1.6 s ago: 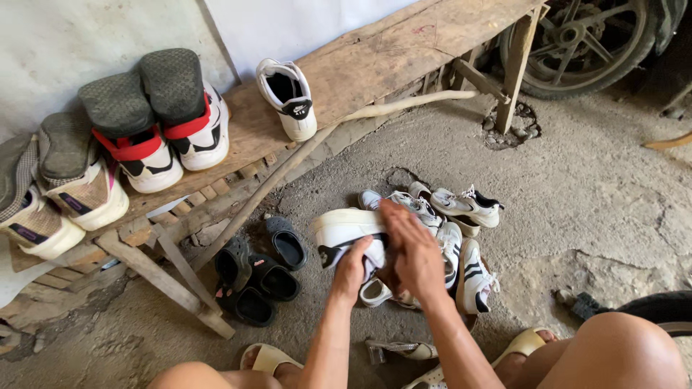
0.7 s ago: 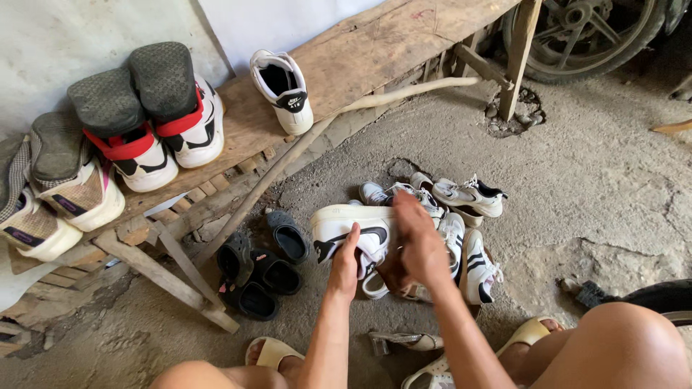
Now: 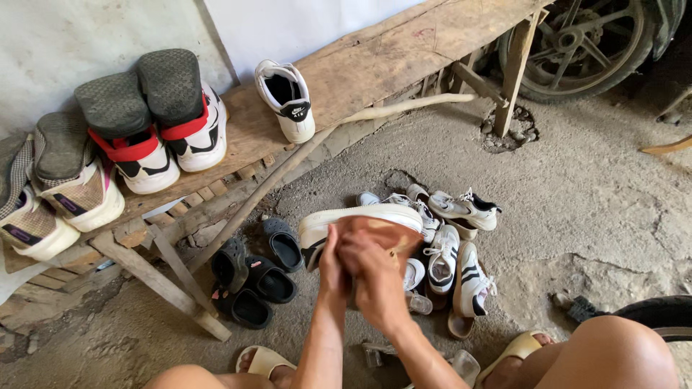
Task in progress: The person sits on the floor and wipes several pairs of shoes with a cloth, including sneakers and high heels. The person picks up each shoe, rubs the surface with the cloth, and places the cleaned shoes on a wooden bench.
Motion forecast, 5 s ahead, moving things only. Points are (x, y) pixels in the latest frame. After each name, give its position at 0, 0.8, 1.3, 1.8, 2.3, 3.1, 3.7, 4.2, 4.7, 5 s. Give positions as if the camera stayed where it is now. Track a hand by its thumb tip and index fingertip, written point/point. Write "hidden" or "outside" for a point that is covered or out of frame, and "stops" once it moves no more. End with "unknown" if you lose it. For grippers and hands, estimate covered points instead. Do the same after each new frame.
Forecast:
white Nike sneaker with black swoosh: (351, 227) (354, 231) (353, 233) (347, 228) (358, 214) (356, 217) (332, 218) (274, 172) (273, 142) (254, 130)
brown cloth: (387, 238) (381, 222) (399, 227) (384, 291) (396, 299) (399, 301) (383, 272) (341, 229) (329, 195) (315, 202)
left hand: (329, 227)/(354, 221) (338, 230)/(362, 225) (348, 232)/(365, 226) (325, 234)/(345, 221) (324, 243)/(344, 223) (333, 248)/(352, 227) (347, 239)/(356, 232) (300, 184)/(306, 176) (322, 192)/(274, 167) (278, 163)/(238, 144)
right hand: (372, 269)/(350, 245) (382, 247)/(377, 232) (384, 246)/(376, 226) (375, 249)/(380, 241) (355, 263)/(375, 230) (378, 255)/(378, 233) (374, 241)/(362, 223) (315, 184)/(306, 171) (302, 131)/(303, 125) (278, 138)/(290, 140)

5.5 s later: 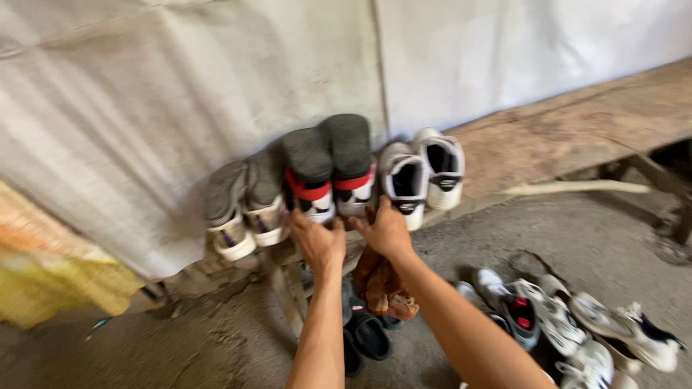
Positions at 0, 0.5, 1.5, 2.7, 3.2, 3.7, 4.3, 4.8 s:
white Nike sneaker with black swoosh: (403, 184) (403, 184) (400, 182) (388, 162) stops
brown cloth: (383, 285) (382, 266) (466, 256) (465, 298) (508, 320) (578, 347) outside outside
left hand: (337, 218)/(296, 209) (334, 214)/(294, 208) (426, 213)/(400, 196) (449, 290)/(441, 267) (502, 295)/(512, 290) (520, 327)/(522, 325) (536, 371)/(530, 363) (511, 359)/(492, 319)
right hand: (352, 220)/(379, 205) (340, 217)/(368, 199) (429, 203)/(453, 183) (452, 236)/(458, 235) (522, 324)/(518, 299) (604, 346)/(599, 333) (616, 382)/(615, 382) (575, 378)/(575, 360)

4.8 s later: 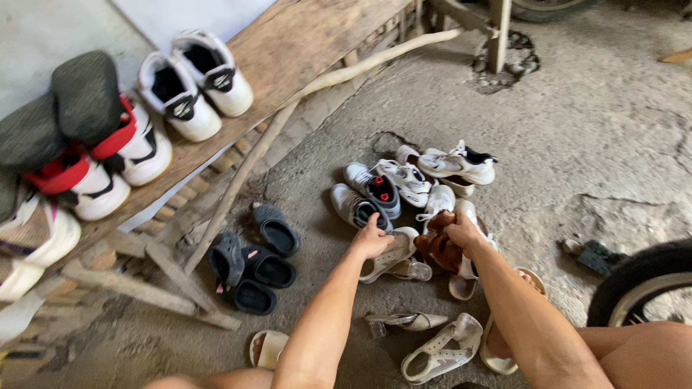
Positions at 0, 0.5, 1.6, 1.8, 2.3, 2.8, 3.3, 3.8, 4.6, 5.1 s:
brown cloth: (439, 242) (416, 233) (444, 276) (439, 287) (456, 280) (449, 284) (422, 281) (435, 246) (393, 229) (392, 221)
beige pointed high heel: (409, 321) (409, 321) (409, 321) (409, 321) (422, 310) (383, 266) (366, 240) (350, 215) (358, 198) (345, 189)
beige pointed high heel: (410, 270) (410, 270) (410, 270) (410, 270) (392, 256) (407, 259) (382, 258) (372, 231) hidden hidden
left hand: (392, 238)/(373, 211) (319, 246)/(299, 230) (391, 275)/(391, 263) (399, 283)/(396, 274) (409, 335)/(415, 323) (375, 243)/(373, 252) (343, 216)/(345, 225) (322, 204)/(326, 215) (349, 225)/(359, 230) (332, 247)/(347, 218)
right hand: (444, 229)/(444, 215) (415, 214)/(422, 200) (438, 263)/(432, 255) (422, 279)/(421, 257) (418, 281)/(406, 255) (425, 276)/(406, 257) (406, 262)/(400, 258) (417, 231)/(406, 225) (389, 185)/(386, 189) (381, 172)/(381, 171)

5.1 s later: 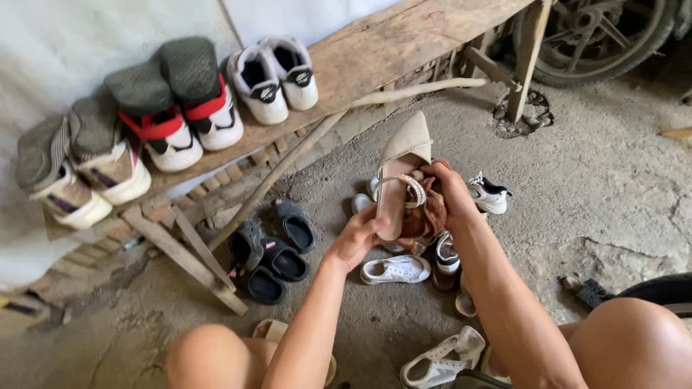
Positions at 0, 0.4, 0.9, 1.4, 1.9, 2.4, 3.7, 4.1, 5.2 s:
brown cloth: (430, 211) (425, 184) (369, 208) (353, 222) (389, 192) (394, 222) (387, 208) (368, 204) (386, 227)
beige pointed high heel: (401, 173) (376, 165) (378, 164) (363, 164) (394, 177) (372, 176) (377, 180) (373, 170) (378, 180)
left hand: (382, 221)/(390, 204) (371, 202)/(373, 195) (348, 196)/(369, 202) (343, 197)/(355, 204) (369, 204)/(375, 211) (347, 198)/(355, 204) (361, 210)/(359, 212) (358, 207)/(362, 207) (364, 220)/(359, 216)
right hand: (427, 167)/(426, 167) (445, 156)/(444, 147) (377, 206)/(373, 184) (356, 225)/(351, 206) (407, 193)/(405, 172) (386, 195)/(397, 179) (380, 197)/(382, 182) (369, 216)/(367, 195) (399, 197)/(391, 187)

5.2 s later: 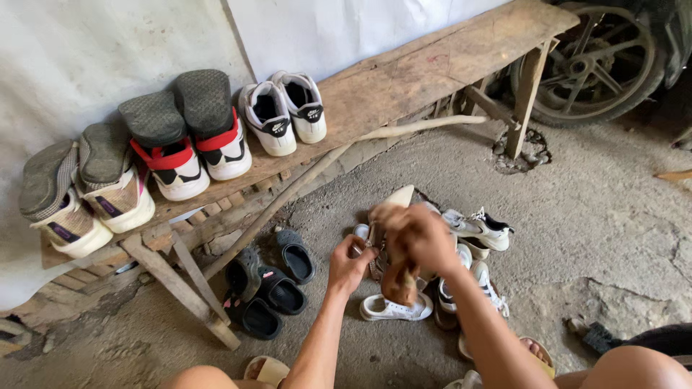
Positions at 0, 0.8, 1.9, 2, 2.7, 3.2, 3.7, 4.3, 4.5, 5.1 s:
brown cloth: (398, 259) (384, 257) (391, 254) (385, 266) (370, 240) (358, 248) (392, 264) (410, 265) (416, 257) (434, 242)
beige pointed high heel: (389, 211) (369, 209) (360, 198) (357, 198) (370, 200) (368, 206) (405, 205) (420, 212) (406, 214) (406, 218)
left hand: (374, 250)/(369, 246) (350, 237)/(358, 233) (345, 223)/(358, 224) (349, 222)/(360, 223) (347, 224)/(367, 224) (351, 234)/(366, 233) (379, 250)/(382, 241) (391, 262)/(389, 245) stops
right hand: (411, 228)/(403, 219) (396, 262)/(392, 253) (388, 239)/(388, 232) (382, 242)/(386, 236) (368, 253)/(369, 246) (362, 270)/(358, 263) (383, 249)/(386, 238) (393, 237)/(394, 230) (407, 220)/(410, 212) (443, 210)/(447, 201)

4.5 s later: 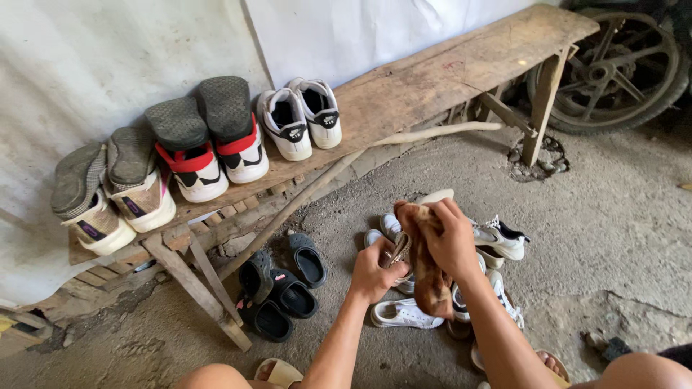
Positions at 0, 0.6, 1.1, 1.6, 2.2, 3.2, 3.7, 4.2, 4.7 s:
brown cloth: (426, 259) (444, 245) (444, 260) (456, 263) (431, 289) (430, 302) (433, 264) (429, 266) (421, 259)
beige pointed high heel: (416, 216) (416, 220) (425, 232) (419, 250) (403, 226) (399, 235) (374, 236) (385, 243) (388, 247)
left hand: (404, 266)/(397, 252) (402, 264)/(397, 246) (409, 275)/(394, 253) (405, 282)/(393, 260) (402, 267)/(382, 250) (384, 244)/(397, 243) (374, 237)/(383, 236) (388, 247)/(396, 242) (389, 248)/(396, 243)
right hand: (416, 222)/(420, 214) (453, 212)/(457, 204) (455, 215)/(459, 207) (459, 216)/(465, 210) (431, 244)/(423, 244) (398, 257)/(398, 256) (414, 231)/(413, 220) (413, 236)/(409, 217) (415, 232)/(414, 220)

